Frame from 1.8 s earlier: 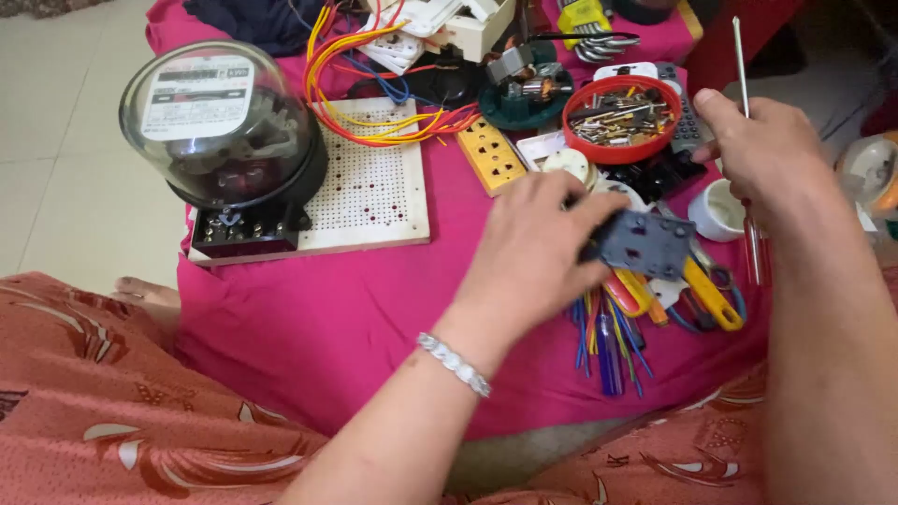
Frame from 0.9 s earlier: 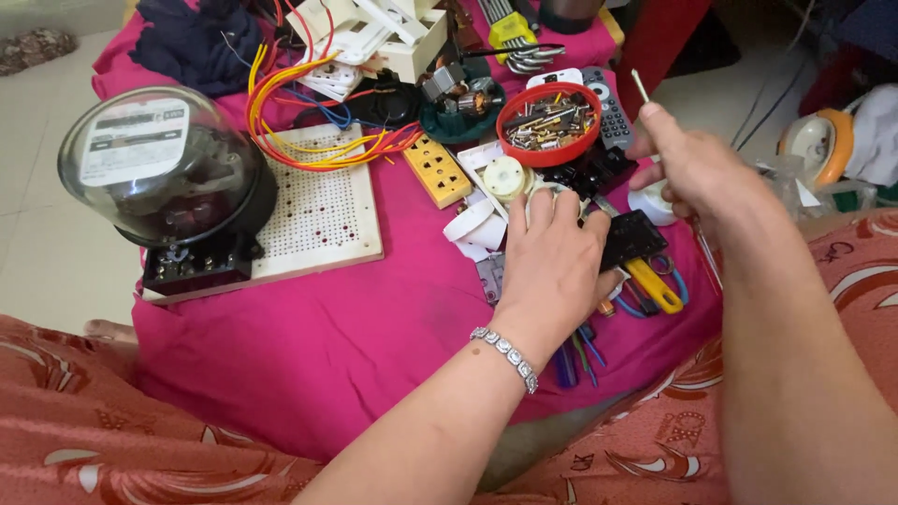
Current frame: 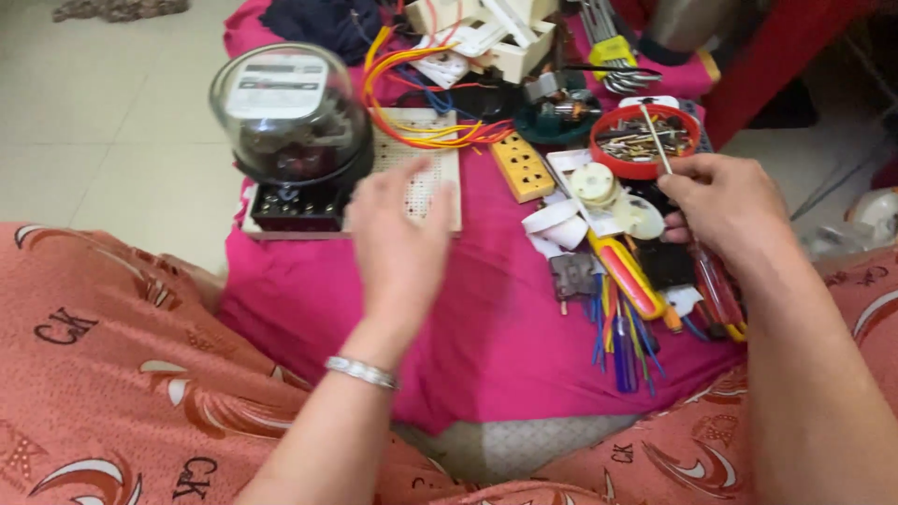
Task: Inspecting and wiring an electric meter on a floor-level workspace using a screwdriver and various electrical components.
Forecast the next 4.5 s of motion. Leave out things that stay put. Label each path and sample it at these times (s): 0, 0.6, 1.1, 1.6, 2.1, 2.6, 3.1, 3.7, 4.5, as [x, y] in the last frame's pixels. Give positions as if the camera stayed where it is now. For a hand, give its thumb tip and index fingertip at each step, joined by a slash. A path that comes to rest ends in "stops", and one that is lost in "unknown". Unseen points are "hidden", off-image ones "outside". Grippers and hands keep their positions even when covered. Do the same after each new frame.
glass-domed electric meter on perforated board: [316, 147] [316, 147] [312, 154] [315, 146] [323, 147] [329, 145] [336, 140] [317, 201] [391, 250]
long screwdriver with clear red handle: [688, 231] [649, 195] [646, 193] [661, 207] [679, 222] stops
left hand: [444, 196]/[425, 164] [241, 221]/[236, 218] [239, 211]/[242, 219] [254, 190]/[244, 212] [251, 189]/[257, 212] [227, 194]/[251, 210] [253, 199]/[274, 217] [230, 274]/[250, 295] [300, 324]/[313, 328]
right hand: [671, 184]/[662, 178] [644, 205]/[659, 204] [648, 206]/[663, 202] [606, 160]/[606, 149] [444, 211]/[466, 210] [451, 157]/[482, 179] [453, 152]/[474, 178] [447, 212]/[462, 240] [519, 267]/[532, 292]

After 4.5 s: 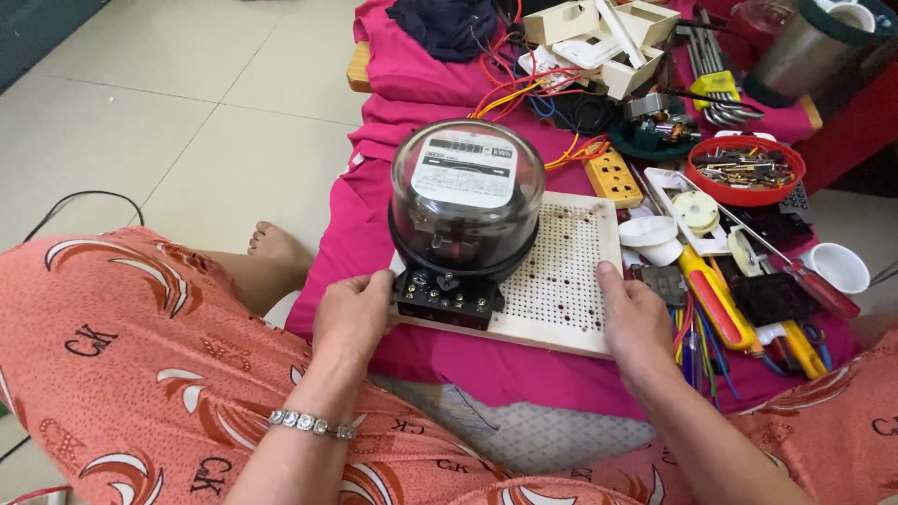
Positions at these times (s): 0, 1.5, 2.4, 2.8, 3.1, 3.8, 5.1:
long screwdriver with clear red handle: [772, 250] [772, 250] [772, 250] [751, 238] [753, 241] [718, 193] [632, 287]
left hand: [391, 282]/[394, 290] [383, 224]/[398, 211] [378, 190]/[420, 203] stops
right hand: [601, 268]/[602, 297] [593, 295]/[611, 313] [683, 247]/[693, 250] [756, 257]/[758, 250] [753, 254]/[756, 245] [718, 200]/[719, 194] [746, 299]/[751, 304]

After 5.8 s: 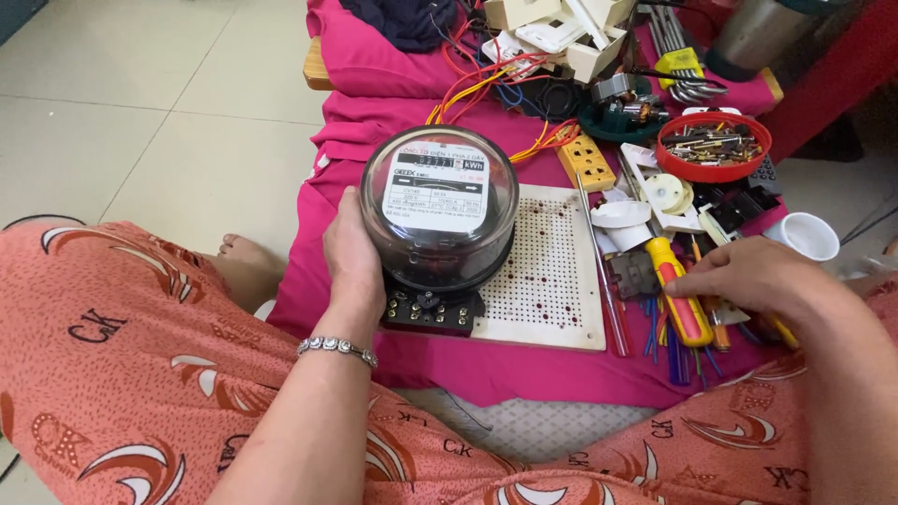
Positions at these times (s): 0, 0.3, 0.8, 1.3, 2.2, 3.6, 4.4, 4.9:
blue-handled screwdriver: [676, 345] [676, 345] [676, 345] [676, 345] [672, 342] [643, 249] [585, 39] outside
yellow and red screwdriver: [678, 290] [677, 286] [674, 280] [672, 247] [655, 268] stops
black rectangular plastic plate: [747, 290] [749, 289] [777, 259] stops
left hand: [344, 193]/[386, 203] [344, 194]/[385, 201] [347, 192]/[386, 196] [345, 193]/[385, 200] [344, 195]/[385, 201] [352, 201]/[390, 211] [399, 141]/[411, 137] [396, 96]/[446, 142]
right hand: [668, 292]/[692, 293] [727, 269]/[735, 279] [665, 314]/[695, 328] [677, 262]/[683, 284] [656, 329]/[701, 356] [640, 274]/[642, 262] [580, 29]/[582, 11] outside

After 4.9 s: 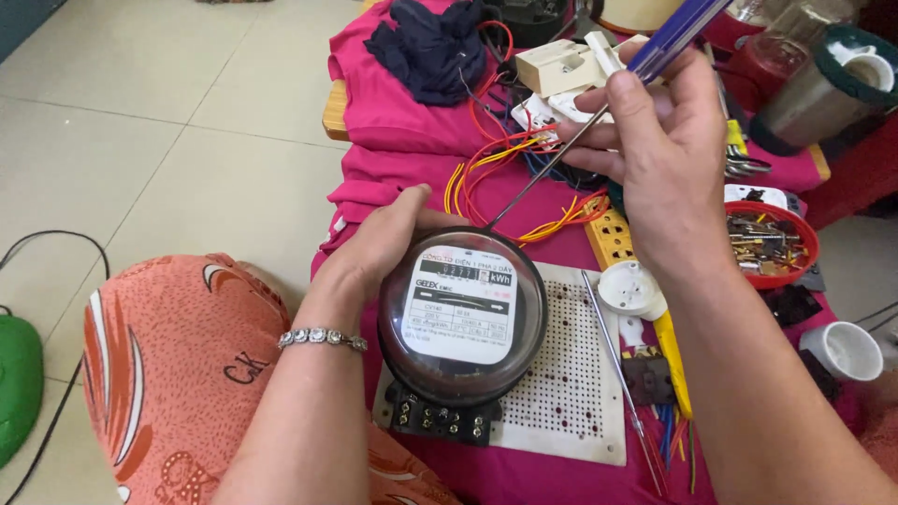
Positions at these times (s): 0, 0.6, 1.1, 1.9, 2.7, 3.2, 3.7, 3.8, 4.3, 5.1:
blue-handled screwdriver: [617, 95] [574, 107] [568, 113] [567, 109] [555, 99] [528, 106] [505, 108] [509, 105] [503, 114] [528, 103]
left hand: [419, 192]/[468, 234] [469, 244]/[476, 243] [466, 242]/[469, 244] [440, 182]/[470, 236] stops
right hand: [624, 83]/[632, 50] [569, 104]/[581, 81] [565, 111]/[576, 85] [564, 105]/[572, 72] [558, 92]/[554, 44] [533, 107]/[530, 27] [510, 114]/[501, 34] [513, 113]/[504, 34] [504, 120]/[498, 42] [511, 110]/[546, 70]

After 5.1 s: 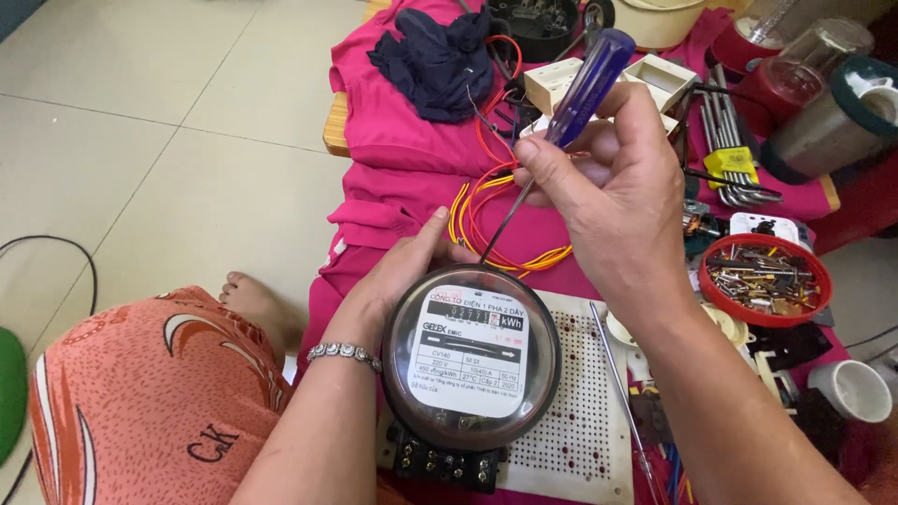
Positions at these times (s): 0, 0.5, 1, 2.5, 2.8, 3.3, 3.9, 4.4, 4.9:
blue-handled screwdriver: [549, 147] [548, 148] [542, 154] [503, 147] [488, 186] [488, 167] [462, 152] [483, 127] [495, 113]
left hand: [440, 207]/[474, 265] [451, 214]/[474, 267] [446, 212]/[473, 267] [484, 243]/[495, 235] [482, 244]/[493, 238] [482, 249]/[490, 244] [473, 255]/[482, 250] [482, 226]/[493, 215] [487, 233]/[490, 218]
right hand: [529, 151]/[568, 111] [529, 152]/[567, 114] [521, 159]/[559, 117] [538, 3]/outside outside/[500, 59] outside/[490, 72] [416, 2]/[405, 95] [450, 14]/[456, 110] outside/[490, 115]

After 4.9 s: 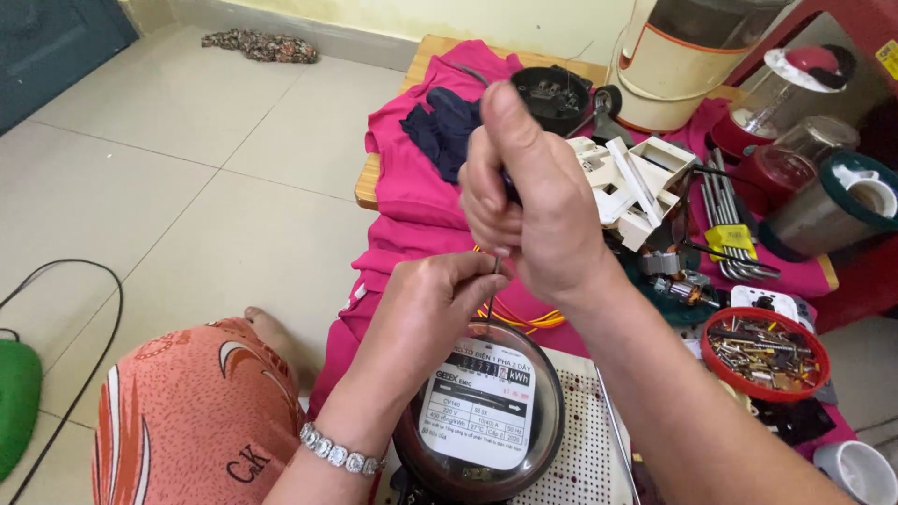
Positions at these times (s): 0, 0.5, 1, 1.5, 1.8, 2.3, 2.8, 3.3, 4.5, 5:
blue-handled screwdriver: [508, 203] [498, 200] [530, 199] [528, 195] [505, 211] [509, 199] [476, 213] hidden [586, 225] [582, 235]
left hand: [496, 289]/[499, 275] [494, 281]/[496, 262] [499, 284]/[497, 266] [496, 290]/[493, 277] [491, 285]/[484, 271] [494, 298]/[488, 288] [483, 298]/[477, 293] [480, 304]/[480, 300] [459, 275]/[484, 323] [446, 274]/[482, 321]
right hand: [511, 97]/[504, 202] [514, 94]/[495, 184] [541, 100]/[549, 196] [552, 72]/[554, 188] [545, 85]/[501, 156] [527, 85]/[514, 192] [462, 122]/[484, 193] [473, 110]/[449, 178] [562, 223]/[575, 212] [559, 238]/[568, 219]

